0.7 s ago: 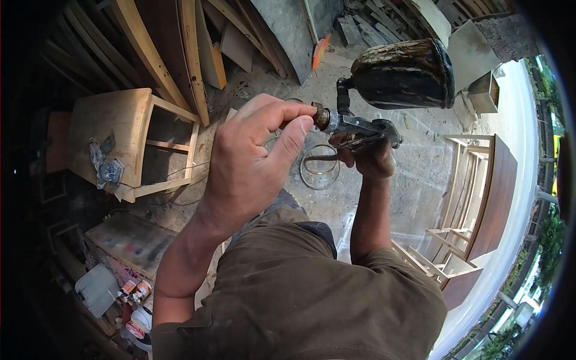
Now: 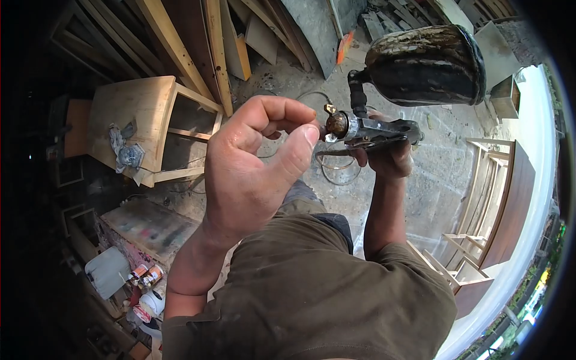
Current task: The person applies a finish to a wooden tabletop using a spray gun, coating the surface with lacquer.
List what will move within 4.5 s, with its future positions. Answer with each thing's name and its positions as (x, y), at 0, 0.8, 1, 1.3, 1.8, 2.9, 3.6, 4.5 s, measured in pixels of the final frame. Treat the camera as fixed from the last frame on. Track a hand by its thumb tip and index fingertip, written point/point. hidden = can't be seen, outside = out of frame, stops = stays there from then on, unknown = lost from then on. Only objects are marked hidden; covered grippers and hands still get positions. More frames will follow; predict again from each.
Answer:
paint spray gun with black cup: (389, 103) (361, 109) (358, 112) (354, 106) (343, 97) (380, 113) (375, 120) (200, 192)
left hand: (310, 133)/(309, 122) (268, 135)/(264, 138) (262, 138)/(258, 141) (225, 127)/(238, 145) (253, 136)/(254, 130) (330, 114)/(327, 87) (336, 115)/(313, 138) (185, 223)/(189, 206)
right hand: (409, 149)/(360, 117) (368, 170)/(334, 124) (366, 174)/(330, 125) (373, 162)/(326, 124) (370, 145)/(319, 117) (386, 151)/(345, 119) (370, 158)/(356, 153) (226, 213)/(230, 196)

